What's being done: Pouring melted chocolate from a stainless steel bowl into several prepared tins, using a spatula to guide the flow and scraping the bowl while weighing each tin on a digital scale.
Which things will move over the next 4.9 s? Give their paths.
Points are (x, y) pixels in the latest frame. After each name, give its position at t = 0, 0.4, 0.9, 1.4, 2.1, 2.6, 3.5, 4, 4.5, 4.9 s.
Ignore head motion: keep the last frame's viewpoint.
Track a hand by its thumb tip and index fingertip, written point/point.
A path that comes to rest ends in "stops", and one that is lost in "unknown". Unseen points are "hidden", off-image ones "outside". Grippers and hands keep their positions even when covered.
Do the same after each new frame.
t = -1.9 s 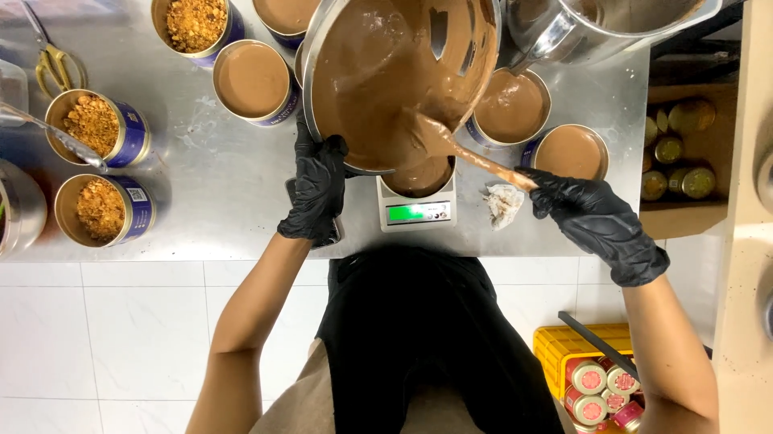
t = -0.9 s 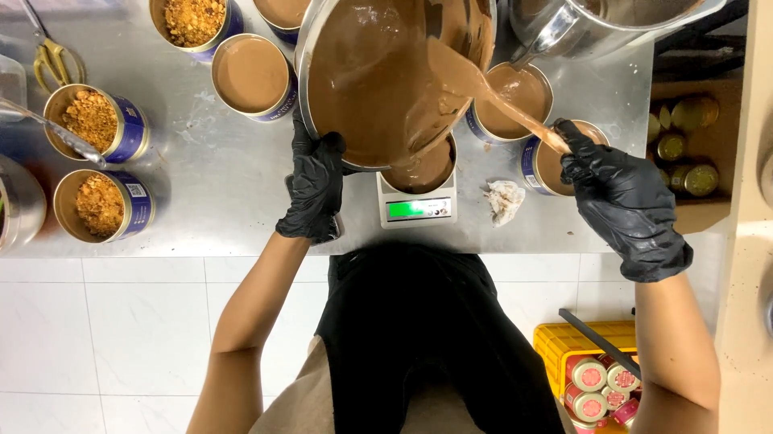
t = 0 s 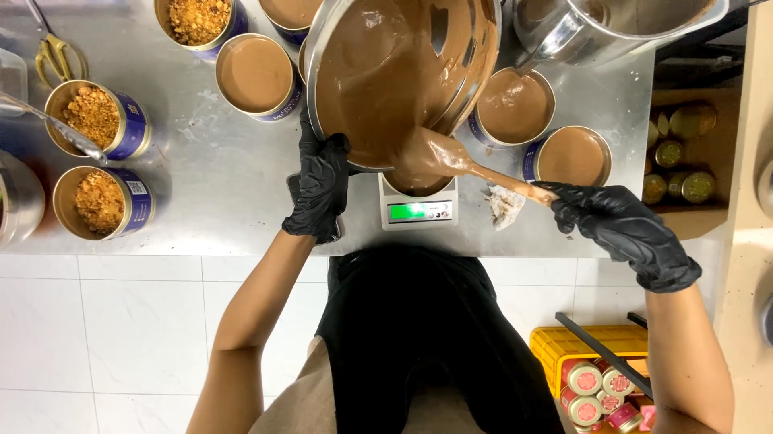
stainless steel bowl of melted chocolate: (402, 70) (389, 68) (378, 66) (372, 65) (405, 72) (385, 68) (379, 71) (343, 64) (374, 80) (387, 77)
chocolate-coated spatula: (478, 170) (494, 172) (486, 177) (487, 178) (477, 145) (477, 182) (489, 173) (500, 174) (484, 150) (506, 130)
left hand: (339, 141)/(311, 102) (329, 135)/(319, 102) (326, 136)/(305, 102) (315, 135)/(316, 114) (340, 143)/(312, 106) (330, 138)/(317, 107) (318, 144)/(319, 117) (299, 135)/(298, 112) (318, 146)/(322, 129) (329, 153)/(299, 109)
right hand: (571, 218)/(552, 200) (580, 218)/(569, 207) (568, 221)/(563, 205) (564, 224)/(556, 201) (552, 198)/(549, 184) (562, 221)/(557, 206) (562, 214)/(557, 193) (602, 226)/(587, 217) (573, 219)/(564, 184) (586, 202)/(579, 159)

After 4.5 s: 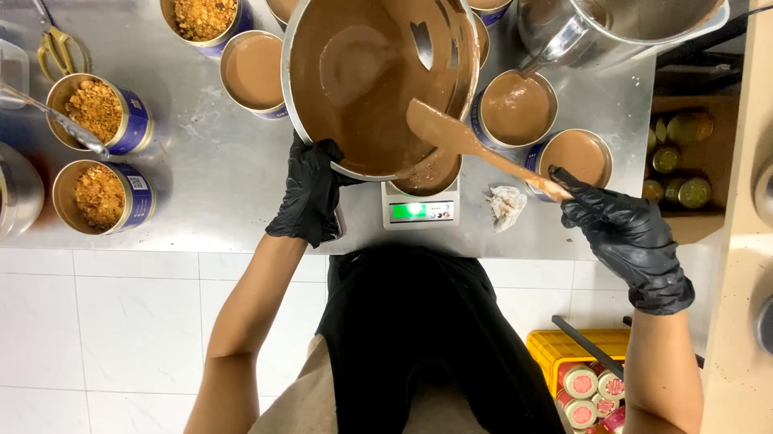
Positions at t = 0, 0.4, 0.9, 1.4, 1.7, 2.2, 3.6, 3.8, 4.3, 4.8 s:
stainless steel bowl of melted chocolate: (379, 81) (393, 78) (402, 77) (369, 69) (366, 68) (363, 67) (356, 75) (345, 77) (210, 127) (105, 278)
chocolate-coated spatula: (488, 153) (511, 134) (475, 168) (475, 189) (499, 160) (482, 177) (430, 82) stops
round purple-labelled tin: (424, 169) (424, 169) (424, 169) (424, 169) (424, 169) (424, 169) (431, 169) (436, 176) (343, 193) (238, 151)
left hand: (322, 145)/(326, 128) (333, 152)/(304, 108) (342, 154)/(309, 107) (314, 142)/(301, 106) (305, 138)/(309, 118) (312, 138)/(317, 127) (322, 165)/(326, 164) (314, 172)/(319, 168) (222, 235)/(236, 216) (166, 359)/(171, 352)
right hand: (573, 223)/(566, 188) (587, 207)/(582, 164) (543, 221)/(534, 193) (562, 248)/(551, 234) (591, 220)/(580, 199) (583, 225)/(559, 195) (461, 181)/(461, 158) (469, 191)/(468, 168) (372, 195)/(367, 172) (264, 156)/(256, 146)

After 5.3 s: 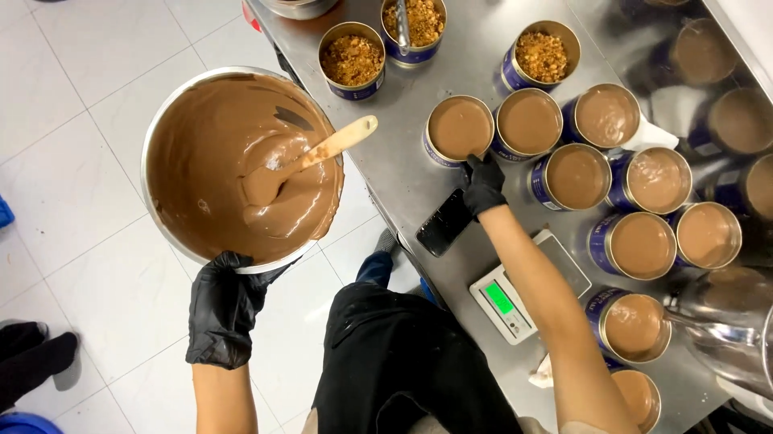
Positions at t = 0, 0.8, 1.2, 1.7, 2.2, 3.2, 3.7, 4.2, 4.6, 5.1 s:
stainless steel bowl of melted chocolate: (242, 169) (230, 136) (379, 96) (620, 169) (656, 216) (644, 218) (662, 248) (685, 241) (689, 258) (711, 273)
chocolate-coated spatula: (309, 158) (309, 158) (309, 158) (309, 158) (309, 158) (309, 158) (643, 315) (700, 284) (703, 270) (706, 269)
round purple-labelled tin: (353, 60) (355, 123) (545, 256) (690, 356) stops
crumpled stained white tissue: (542, 373) (542, 373) (542, 373) (542, 373) (570, 382) (650, 412) stops
left hand: (239, 256)/(246, 252) (225, 219)/(233, 224) (339, 178)/(341, 186) (531, 211)/(531, 213) (567, 241)/(560, 244) (556, 242)/(551, 243) (567, 258)/(576, 249) (574, 233)/(577, 230) (587, 234)/(584, 229) (611, 250)/(642, 211)
right hand: (471, 155)/(479, 144) (371, 137)/(364, 139) (549, 283)/(547, 269) (612, 368)/(625, 351) (577, 393)/(594, 384) (547, 347)/(572, 342) (701, 415)/(764, 396) outside outside outside

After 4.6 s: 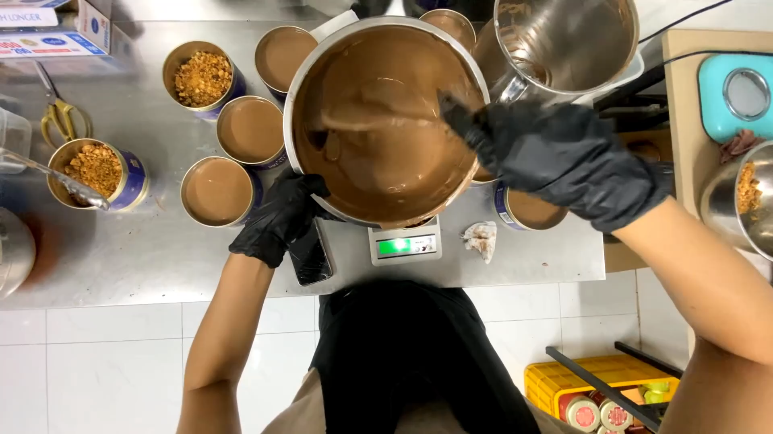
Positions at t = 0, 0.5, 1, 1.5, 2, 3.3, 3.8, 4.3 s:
stainless steel bowl of melted chocolate: (386, 123) (401, 119) (399, 122) (405, 123) (400, 122) (406, 121) stops
chocolate-coated spatula: (405, 118) (406, 115) (439, 129) (444, 169) (469, 178) (447, 186) (461, 147) (455, 201)
left hand: (318, 184)/(320, 180) (338, 177)/(325, 132) (334, 190)/(313, 133) (349, 196)/(315, 143) (348, 196)/(315, 145) (348, 193)/(318, 139) stops
right hand: (490, 136)/(451, 98) (488, 125)/(451, 76) (516, 154)/(503, 135) (485, 204)/(478, 198) (527, 213)/(515, 195) (494, 216)/(489, 213) (505, 193)/(496, 167) (508, 219)/(492, 212)

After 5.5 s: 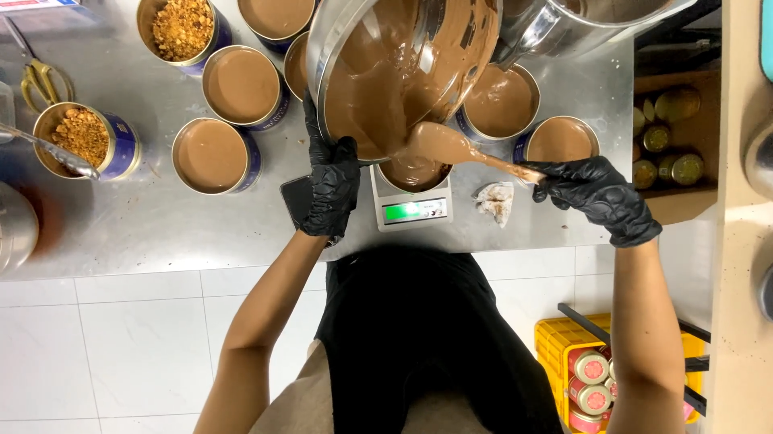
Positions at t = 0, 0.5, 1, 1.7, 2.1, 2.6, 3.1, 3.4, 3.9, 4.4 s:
stainless steel bowl of melted chocolate: (403, 63) (414, 65) (404, 63) (408, 63) (415, 66) (400, 67) (383, 66) (379, 64) (373, 60) (386, 54)
chocolate-coated spatula: (481, 157) (462, 126) (469, 166) (473, 98) (444, 160) (475, 157) (453, 135) (465, 178) (492, 184) (473, 182)
left hand: (349, 149)/(312, 93) (353, 155)/(312, 92) (349, 144)/(309, 90) (348, 149)/(312, 96) (353, 151)/(317, 90) (348, 139)/(327, 101) (337, 134)/(328, 111) (333, 132)/(324, 111) (321, 133)/(318, 118) (356, 137)/(333, 112)
right hand: (548, 188)/(535, 172) (509, 165)/(504, 156) (527, 192)/(514, 177) (525, 155)/(520, 127) (496, 187)/(482, 181) (525, 192)/(510, 181) (515, 196)/(504, 168) (533, 234)/(514, 201) (557, 244)/(538, 215) (544, 229)/(528, 211)

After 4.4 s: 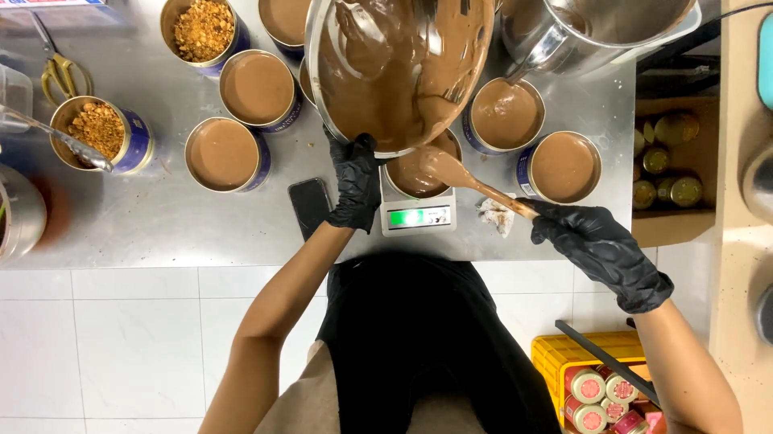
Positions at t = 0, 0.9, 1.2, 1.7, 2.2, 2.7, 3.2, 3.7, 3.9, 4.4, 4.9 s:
stainless steel bowl of melted chocolate: (400, 60) (358, 63) (355, 70) (381, 73) (369, 71) (368, 72) (357, 71) (380, 78) (384, 75) (368, 74) (374, 73)
chocolate-coated spatula: (481, 187) (465, 191) (493, 191) (466, 199) (498, 192) (461, 191) (464, 193) (471, 164) (457, 182) (523, 191) (536, 192)
left hand: (367, 140)/(346, 114) (339, 146)/(324, 124) (338, 151)/(324, 130) (354, 149)/(344, 130) (347, 143)/(337, 125) (347, 146)/(335, 125) (340, 145)/(327, 124) (357, 152)/(344, 131) (355, 149)/(346, 131) (349, 144)/(343, 127) (344, 148)/(347, 145)
right hand: (550, 234)/(534, 217) (510, 224)/(500, 223) (544, 232)/(534, 224) (533, 263)/(510, 217) (552, 242)/(541, 216) (505, 220)/(494, 207) (507, 224)/(494, 217) (529, 228)/(522, 198) (517, 233)/(504, 200) (602, 263)/(587, 242) (595, 256)/(588, 231)

